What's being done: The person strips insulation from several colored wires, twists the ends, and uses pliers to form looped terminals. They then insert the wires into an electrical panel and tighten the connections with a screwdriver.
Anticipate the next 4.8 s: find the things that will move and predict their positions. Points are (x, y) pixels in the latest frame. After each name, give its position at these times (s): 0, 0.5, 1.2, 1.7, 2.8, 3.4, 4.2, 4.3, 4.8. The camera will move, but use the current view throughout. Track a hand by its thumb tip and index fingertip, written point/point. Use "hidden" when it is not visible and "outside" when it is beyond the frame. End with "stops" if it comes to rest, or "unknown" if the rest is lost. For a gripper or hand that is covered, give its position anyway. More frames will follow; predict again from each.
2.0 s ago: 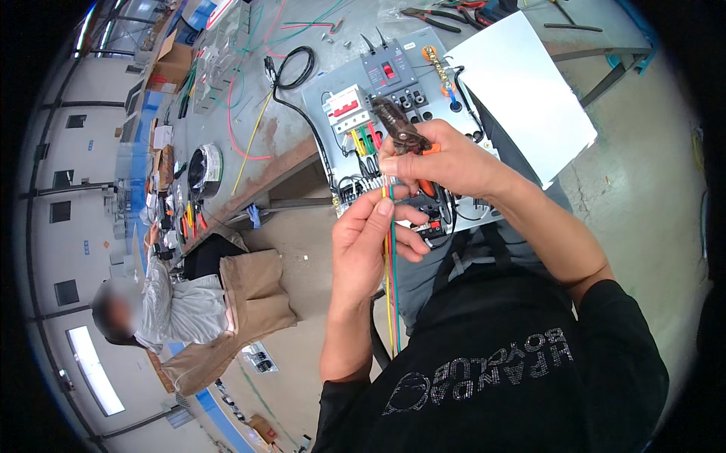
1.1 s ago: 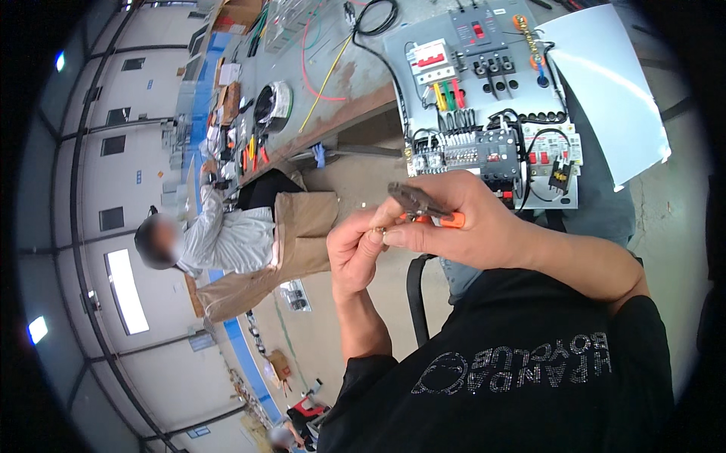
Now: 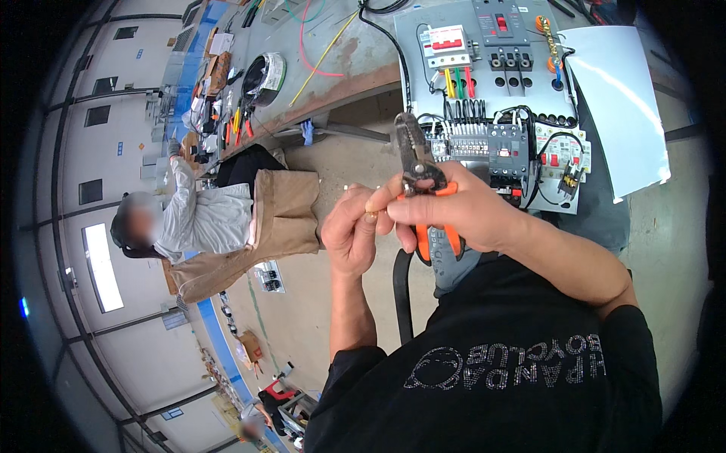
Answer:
orange-handled wire stripper: (423, 183) (407, 191) (393, 177) (395, 183) (391, 186) (383, 173) (388, 179) (387, 181) (388, 186)
bunch of red, yellow and green wires: (372, 213) (367, 213) (370, 197) (373, 198) (371, 200) (362, 183) (367, 190) stops
left hand: (377, 209)/(381, 198) (377, 205)/(383, 191) (371, 192)/(377, 175) (380, 196)/(380, 180) (374, 196)/(377, 182) stops
right hand: (394, 216)/(374, 212) (377, 217)/(378, 218) (367, 203)/(367, 195) (372, 203)/(372, 198) (366, 211)/(370, 202) (360, 190)/(363, 177) (369, 195)/(372, 180) stops

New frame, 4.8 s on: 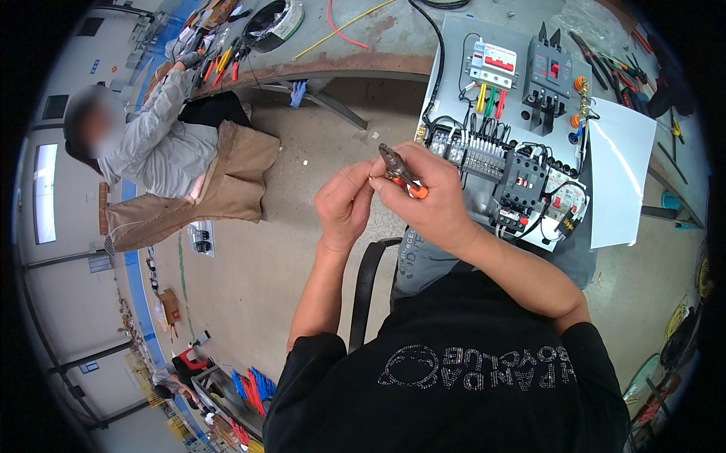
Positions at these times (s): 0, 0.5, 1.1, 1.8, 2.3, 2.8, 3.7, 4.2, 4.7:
orange-handled wire stripper: (403, 177) (404, 172) (404, 169) (400, 175) (417, 175) (352, 34) (367, 24) (372, 9) (417, 29)
bunch of red, yellow and green wires: (371, 178) (373, 177) (372, 177) (371, 184) (385, 185) (320, 58) (330, 46) (335, 34) (354, 201)
left hand: (372, 176)/(375, 165) (375, 179)/(378, 164) (378, 182)/(378, 168) (378, 186)/(381, 168) (383, 186)/(389, 172) (320, 65)/(327, 40) (325, 57)/(333, 23) (338, 57)/(344, 29) (364, 119)/(389, 113)
right hand: (379, 182)/(384, 168) (382, 182)/(386, 168) (382, 181)/(387, 169) (381, 187)/(381, 174) (391, 194)/(394, 182) (315, 69)/(319, 58) (329, 58)/(336, 48) (333, 43)/(337, 36) (376, 60)/(371, 59)

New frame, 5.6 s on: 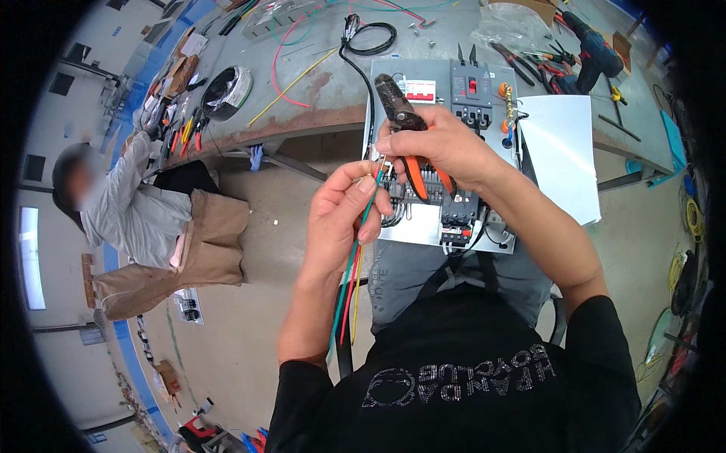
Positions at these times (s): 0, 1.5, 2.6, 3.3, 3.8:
orange-handled wire stripper: (410, 128) (442, 150) (447, 162) (452, 144) (450, 155)
bunch of red, yellow and green wires: (357, 243) (393, 216) (389, 242) stops
left hand: (366, 177)/(384, 169) (393, 193)/(398, 191) (382, 205)/(407, 221) (389, 203)/(413, 208) (394, 205)/(413, 209)
right hand: (383, 142)/(385, 149) (411, 178)/(416, 177) (416, 192)/(404, 187) (418, 162)/(420, 163) (422, 158)/(411, 170)

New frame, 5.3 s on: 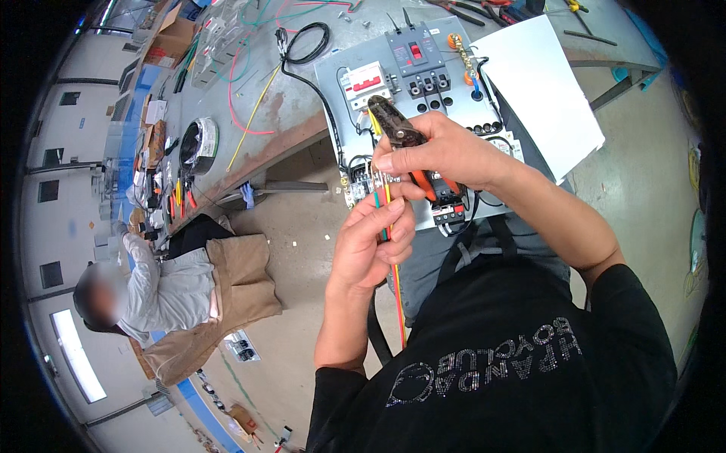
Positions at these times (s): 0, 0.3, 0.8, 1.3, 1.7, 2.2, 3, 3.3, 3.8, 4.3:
orange-handled wire stripper: (407, 140) (398, 140) (401, 140) (400, 139) (399, 134) (389, 135) (381, 134) stops
bunch of red, yellow and green wires: (390, 240) (389, 241) (385, 241) (381, 249) (383, 251) (370, 252) stops
left hand: (392, 199)/(419, 190) (393, 208)/(421, 206) (371, 204)/(393, 194) (372, 203)/(388, 192) (375, 206)/(392, 194) (361, 203)/(373, 190) (358, 196)/(368, 183) (361, 197)/(370, 183) (356, 198)/(371, 183) (352, 199)/(372, 184)
right hand: (382, 161)/(384, 168) (376, 168)/(380, 174) (377, 171)/(379, 173) (375, 163)/(378, 170) (372, 155)/(374, 163) (366, 158)/(368, 168) (358, 161)/(361, 165) (359, 162)/(362, 166) (362, 161)/(361, 166) (361, 163)/(355, 165)

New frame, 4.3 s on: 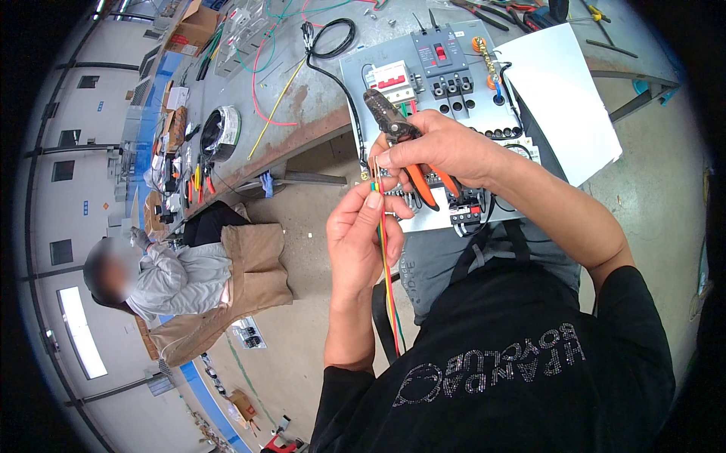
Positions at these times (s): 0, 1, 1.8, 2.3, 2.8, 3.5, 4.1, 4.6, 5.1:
orange-handled wire stripper: (402, 135) (402, 137) (371, 5) outside outside stops
bunch of red, yellow and green wires: (383, 242) (380, 244) (339, 244) (343, 234) (349, 226) (366, 227) (376, 228) (373, 236) (369, 240)
blue and black cordless drill: (558, 10) (558, 10) (558, 10) (558, 10) (558, 10) outside outside stops
left hand: (372, 194)/(392, 180) (377, 197)/(383, 179) (328, 197)/(338, 182) (338, 199)/(346, 189) (346, 193)/(350, 188) (353, 191)/(367, 184) (368, 180)/(381, 174) (363, 186)/(375, 179) (356, 192)/(366, 190)
right hand: (383, 159)/(377, 161) (380, 160)/(380, 167) (356, 29)/(374, 22) (407, 1)/outside (495, 38)/(494, 36) (536, 16)/(548, 7) (562, 4)/outside (515, 28)/(517, 17) outside

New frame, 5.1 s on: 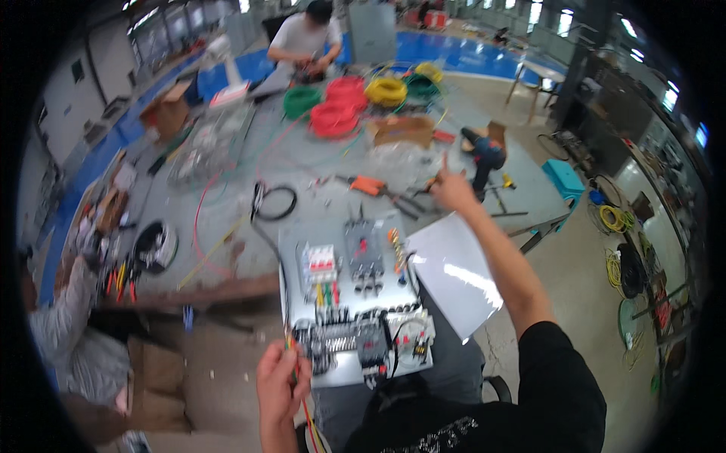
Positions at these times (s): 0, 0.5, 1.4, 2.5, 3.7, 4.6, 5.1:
bunch of red, yellow and green wires: (299, 387) (302, 382) (314, 390) (289, 374) (287, 386) (296, 399) (298, 401)
red and black needle-nose pliers: (429, 188) (493, 151) (359, 358) (346, 338) (355, 374) (365, 375) (368, 379)
left hand: (290, 350)/(298, 348) (297, 345)/(306, 341) (322, 356)/(334, 346) (301, 343)/(306, 333) (312, 372)/(309, 362) (327, 385)/(324, 378) (338, 394)/(330, 379)
right hand: (434, 186)/(440, 182) (520, 164)/(513, 155) (374, 375)/(339, 342) (358, 351)/(347, 325) (362, 403)/(354, 395) (368, 392)/(346, 378) (368, 394)/(343, 380)

